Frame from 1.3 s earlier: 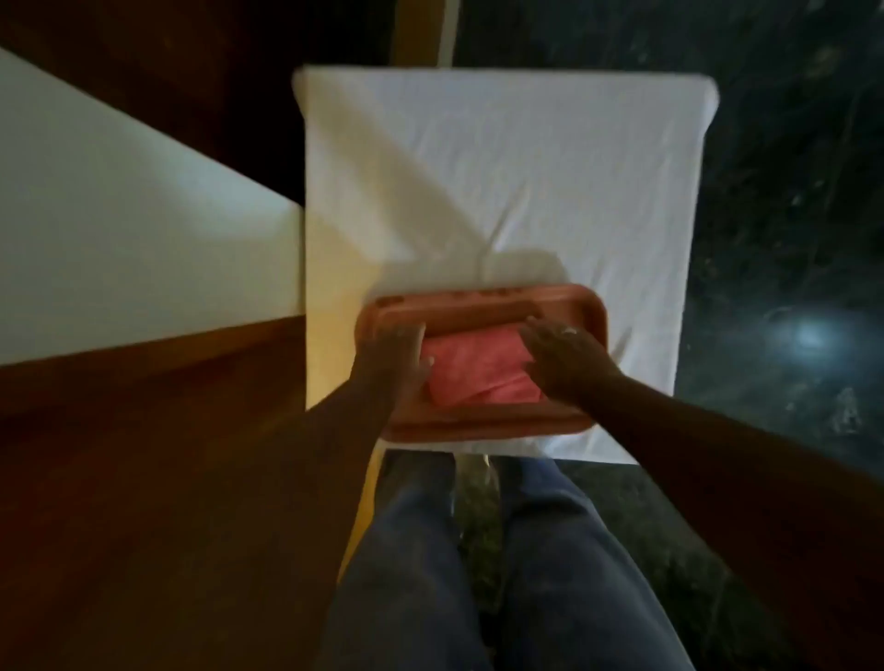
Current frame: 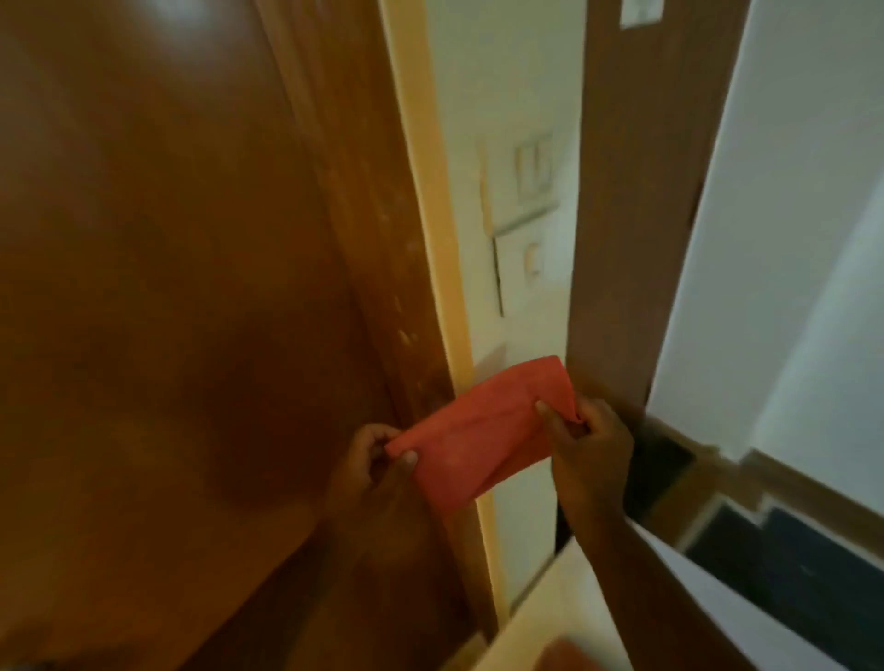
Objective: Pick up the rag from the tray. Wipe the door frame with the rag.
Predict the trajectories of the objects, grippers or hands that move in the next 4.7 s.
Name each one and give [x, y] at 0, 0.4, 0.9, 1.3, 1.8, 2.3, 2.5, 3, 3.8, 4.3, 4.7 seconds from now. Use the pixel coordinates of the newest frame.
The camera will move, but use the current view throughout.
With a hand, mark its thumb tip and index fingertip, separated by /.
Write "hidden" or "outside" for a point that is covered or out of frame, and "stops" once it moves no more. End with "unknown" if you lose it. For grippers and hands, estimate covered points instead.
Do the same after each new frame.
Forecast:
red cloth rag: [483, 430] [418, 360] [378, 47] [445, 365] outside hidden hidden outside hidden hidden hidden
left hand: [410, 452]/[401, 436] [327, 387]/[328, 357] [265, 306]/[216, 231] [268, 306]/[216, 229] outside unknown
right hand: [535, 399]/[538, 410] [364, 387]/[412, 340] [334, 133]/[354, 51] [409, 422]/[415, 355] outside unknown

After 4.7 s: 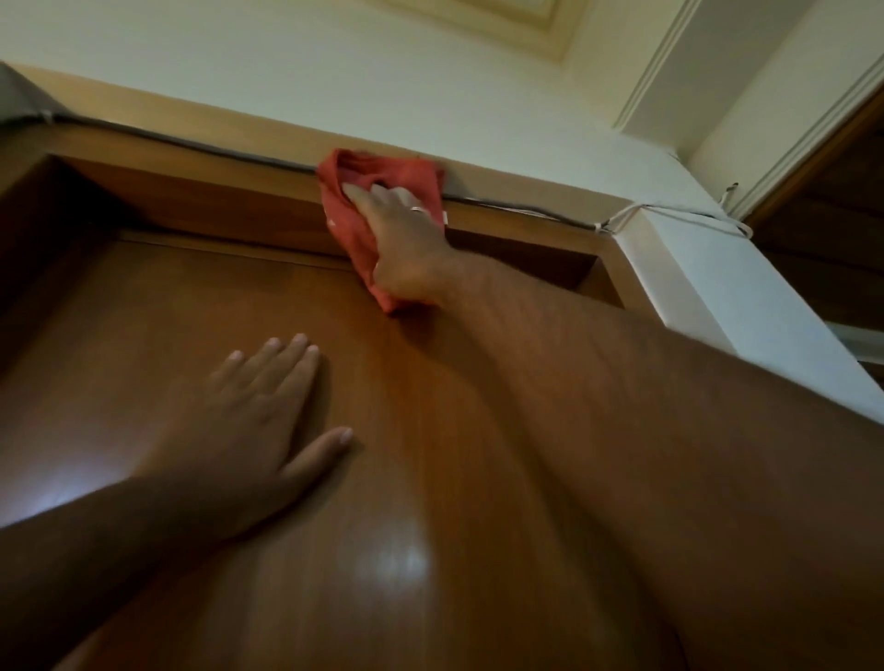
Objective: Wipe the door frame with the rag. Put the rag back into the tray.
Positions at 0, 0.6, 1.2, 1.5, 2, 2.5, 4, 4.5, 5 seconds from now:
red cloth rag: [380, 205] [431, 197] [457, 216] [242, 160] [535, 222] [631, 274] hidden hidden hidden
left hand: [347, 434]/[318, 343] [126, 395]/[86, 302] [128, 397]/[84, 305] [126, 398]/[83, 301] [130, 400]/[93, 312] [520, 531]/[458, 436] unknown
right hand: [378, 272]/[355, 183] [386, 237]/[399, 171] [432, 256]/[434, 204] [214, 222]/[170, 146] [510, 256]/[507, 218] [594, 324]/[611, 258] unknown

